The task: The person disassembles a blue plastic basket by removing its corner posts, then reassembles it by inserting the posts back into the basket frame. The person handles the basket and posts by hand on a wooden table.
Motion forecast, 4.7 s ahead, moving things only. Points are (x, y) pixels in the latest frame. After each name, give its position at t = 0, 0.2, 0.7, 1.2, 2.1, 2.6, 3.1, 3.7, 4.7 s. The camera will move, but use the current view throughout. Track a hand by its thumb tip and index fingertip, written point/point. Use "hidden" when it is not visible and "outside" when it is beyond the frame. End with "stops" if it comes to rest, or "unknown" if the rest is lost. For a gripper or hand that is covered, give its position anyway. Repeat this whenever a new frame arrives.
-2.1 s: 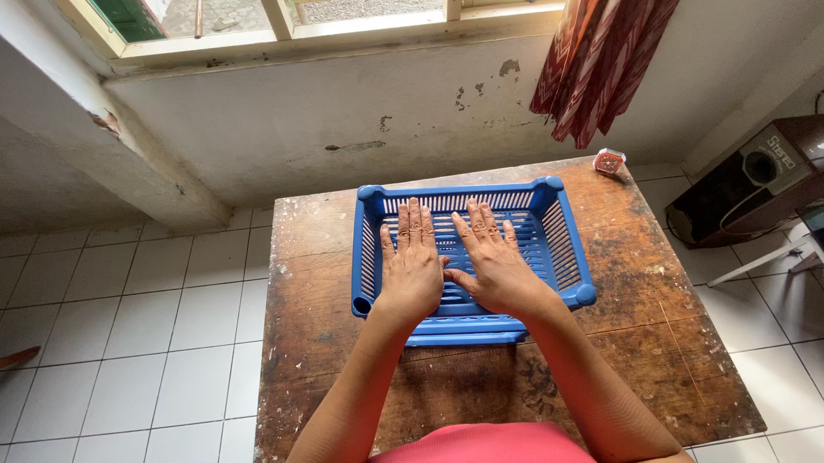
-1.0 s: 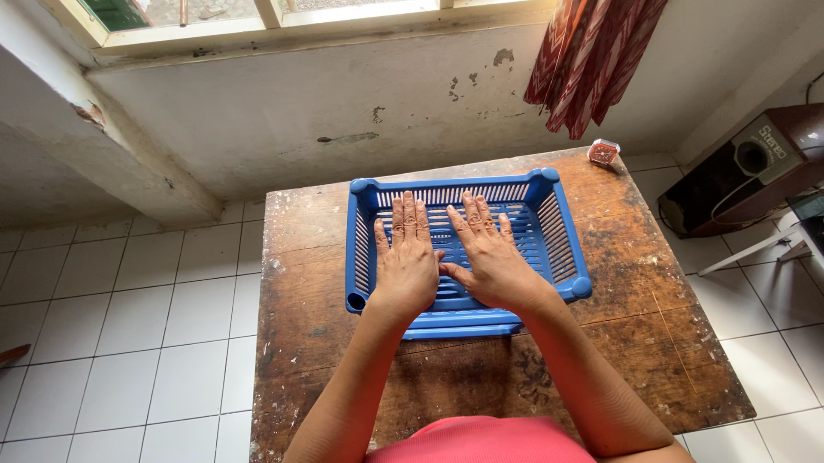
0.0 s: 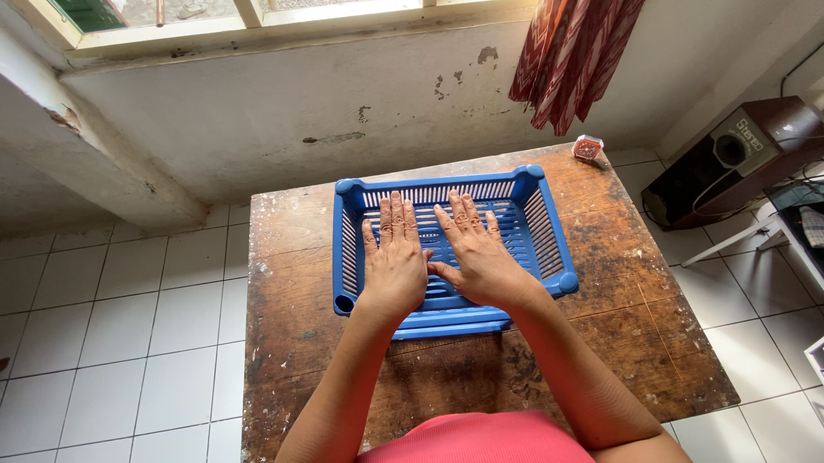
blue plastic basket tray with capped corners: (452, 240) (452, 240) (452, 240) (452, 240) (448, 234) (465, 234) (476, 237) (480, 241) (458, 229)
left hand: (428, 250)/(405, 203) (426, 248)/(405, 204) (412, 242)/(410, 203) (332, 311)/(320, 286) (377, 312)/(371, 302) (400, 317)/(405, 310) (395, 309)/(399, 304) (393, 317)/(369, 309) (531, 313)/(528, 299)
right hand: (429, 267)/(440, 206) (430, 267)/(439, 205) (429, 261)/(433, 206) (362, 332)/(355, 277) (344, 320)/(344, 302) (357, 328)/(372, 282) (367, 313)/(398, 306) (519, 300)/(527, 254) (569, 246)/(578, 265)

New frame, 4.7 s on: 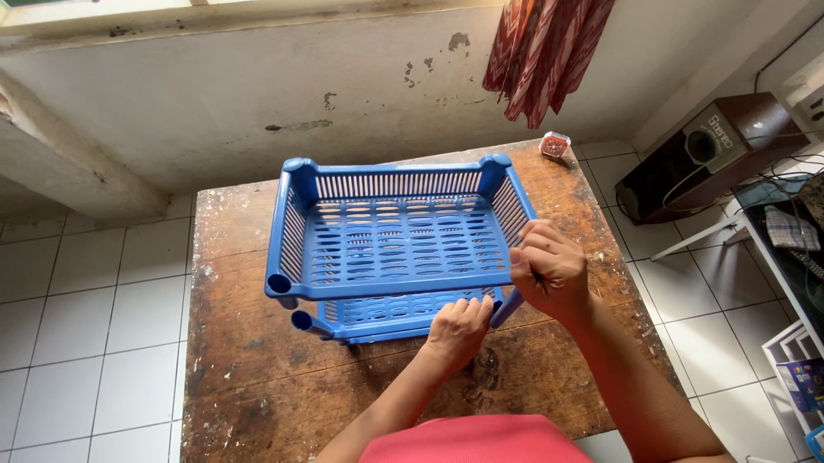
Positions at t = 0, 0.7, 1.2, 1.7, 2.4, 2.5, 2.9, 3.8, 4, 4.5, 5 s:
blue plastic basket tray with capped corners: (404, 231) (409, 233) (403, 237) (392, 216) (409, 220) (415, 216) (400, 203) (385, 190) (376, 198) (357, 219) (357, 202)
blue plastic tube post: (507, 307) (513, 293) (510, 297) (508, 301) (513, 304) (514, 305) (517, 308) (494, 310) (483, 314) hidden hidden
left hand: (487, 315)/(484, 301) (517, 306)/(507, 281) (505, 298)/(501, 284) (512, 306)/(509, 289) (536, 328)/(542, 300) (528, 328)/(534, 305) (528, 328)/(526, 289) (508, 321)/(506, 306) (504, 320)/(501, 311) (494, 314)/(486, 292) (492, 306)/(481, 281)
right hand: (513, 252)/(524, 271) (495, 185)/(513, 147) (489, 159)/(495, 145) (496, 156)/(494, 160) (529, 159)/(518, 156) (532, 156)/(523, 154) (517, 162)/(514, 167) (519, 160)/(515, 160) (509, 167)/(503, 162) (482, 236)/(481, 190) (484, 227)/(487, 180)

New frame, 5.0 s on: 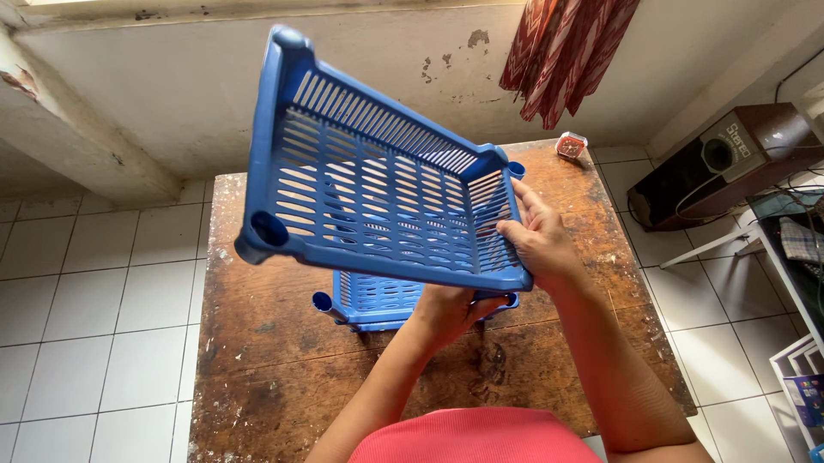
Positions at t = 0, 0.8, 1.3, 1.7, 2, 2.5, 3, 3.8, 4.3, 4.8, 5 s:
blue plastic basket tray with capped corners: (380, 189) (594, 206) (558, 254) (563, 252) (563, 252) (565, 250) stops
blue plastic basket tray: (386, 296) (386, 296) (386, 296) (420, 266) (392, 264) (397, 268) stops
blue plastic tube post: hidden (468, 284) (470, 280) (450, 271) (437, 271) (462, 273) (494, 272) (513, 268) (510, 288) stops
blue plastic tube post: (514, 171) (514, 171) (514, 171) (514, 171) (514, 171) (514, 171) (514, 171) (514, 171) (494, 184) (502, 218) (492, 241)
left hand: (504, 302)/(493, 276) (475, 299)/(471, 271) (480, 294)/(481, 268) (458, 283)/(456, 262) (444, 282)/(443, 265) (471, 289)/(469, 265) (497, 291)/(498, 265) (444, 317)/(446, 306) (456, 328)/(444, 294) (453, 328)/(443, 299) (454, 330)/(442, 302)
right hand: (499, 223)/(504, 177) (603, 275)/(642, 274) (575, 299)/(622, 309) (474, 323)/(468, 302) (455, 329)/(434, 319) (539, 297)/(543, 280) (521, 283)/(513, 250) (507, 287)/(526, 253) (463, 218)/(473, 215) (493, 245)/(503, 250) (485, 265)/(500, 263)

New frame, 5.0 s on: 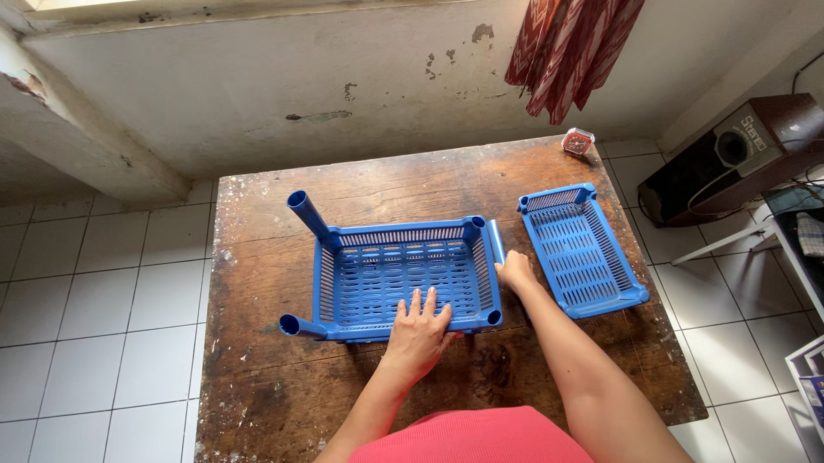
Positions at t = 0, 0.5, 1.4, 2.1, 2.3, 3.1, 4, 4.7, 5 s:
blue plastic tube post: (497, 244) (473, 261) (473, 261) (473, 261) (473, 261) (473, 261) hidden hidden hidden
blue plastic tube post: (310, 216) (310, 216) (296, 219) (294, 216) (294, 198) (496, 247) hidden hidden hidden
blue plastic tube post: (303, 328) (303, 328) (303, 328) (303, 328) (303, 328) (303, 328) (332, 322) (365, 261) (558, 232)
left hand: (459, 334)/(447, 306) (429, 342)/(405, 287) (425, 337)/(398, 298) (426, 339)/(401, 298) (427, 338)/(403, 294) (426, 338)/(399, 300) (428, 323)/(409, 292) (433, 325)/(410, 301) (435, 333)/(407, 305)
right hand: (491, 265)/(507, 262) (447, 204)/(449, 195) (312, 239)/(322, 223) (310, 235)/(317, 218) (299, 227)/(307, 209) (494, 275)/(501, 275) (340, 347)/(336, 312) (351, 283)/(353, 274) (544, 246)/(557, 251)

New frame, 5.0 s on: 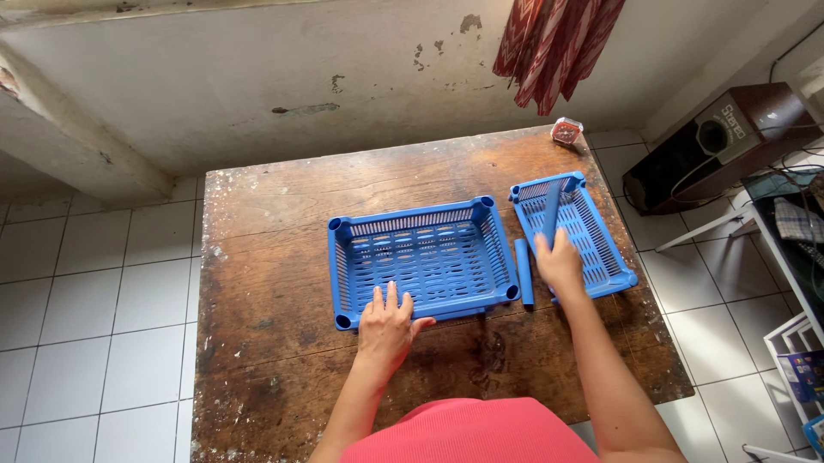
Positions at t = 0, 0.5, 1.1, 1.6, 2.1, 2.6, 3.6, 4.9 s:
blue plastic basket tray: (420, 264) (420, 264) (414, 266) (415, 260) (418, 270) (426, 272) (405, 258) (406, 273)
blue plastic tube post: (551, 219) (521, 292) (506, 304) stops
left hand: (432, 322)/(404, 295) (425, 324)/(402, 284) (361, 319)/(351, 309) (363, 308)/(347, 294) (355, 322)/(355, 316) (334, 302)/(327, 282) (316, 235)/(323, 230) (498, 307)/(494, 297)
right hand: (537, 235)/(549, 240) (526, 286)/(543, 278) (337, 338)/(333, 294) (341, 320)/(336, 310) (342, 320)/(338, 287) (328, 240)/(341, 231) (454, 206)/(454, 172) (465, 213)/(467, 200)

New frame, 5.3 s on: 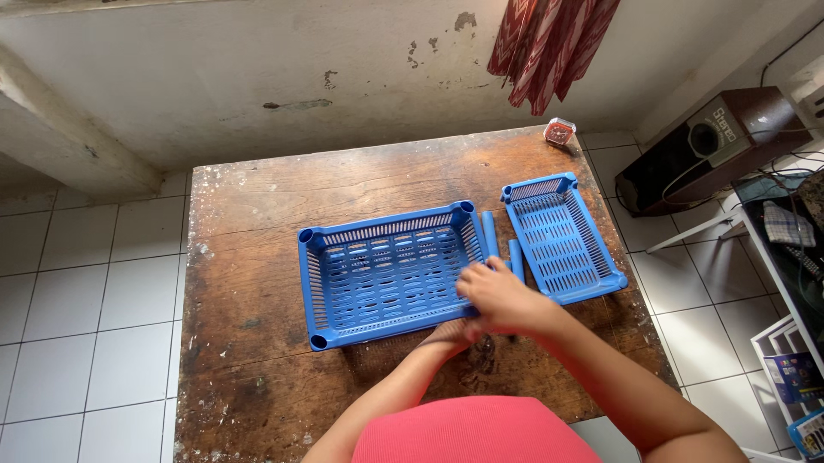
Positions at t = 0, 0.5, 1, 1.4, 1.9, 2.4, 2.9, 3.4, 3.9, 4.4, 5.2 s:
blue plastic basket tray: (393, 274) (383, 269) (384, 269) (391, 271) (389, 269) (347, 180) (395, 187) (389, 199) stops
left hand: (485, 313)/(483, 295) (489, 311)/(488, 313) (490, 327)/(479, 297) (335, 354)/(312, 356) (328, 339)/(322, 333) (338, 332)/(327, 332) (337, 338)/(324, 335) (339, 346)/(327, 341) (403, 363)/(392, 341) (413, 336)/(408, 324) (413, 337)/(409, 324)
right hand: (474, 333)/(467, 294) (481, 291)/(476, 291) (475, 294)/(468, 287) (392, 330)/(384, 286) (328, 337)/(323, 329) (308, 230)/(320, 221) (359, 218)/(359, 216) (344, 243)/(334, 228) (496, 272)/(490, 259) (460, 325)/(464, 312) (459, 321)/(469, 323)

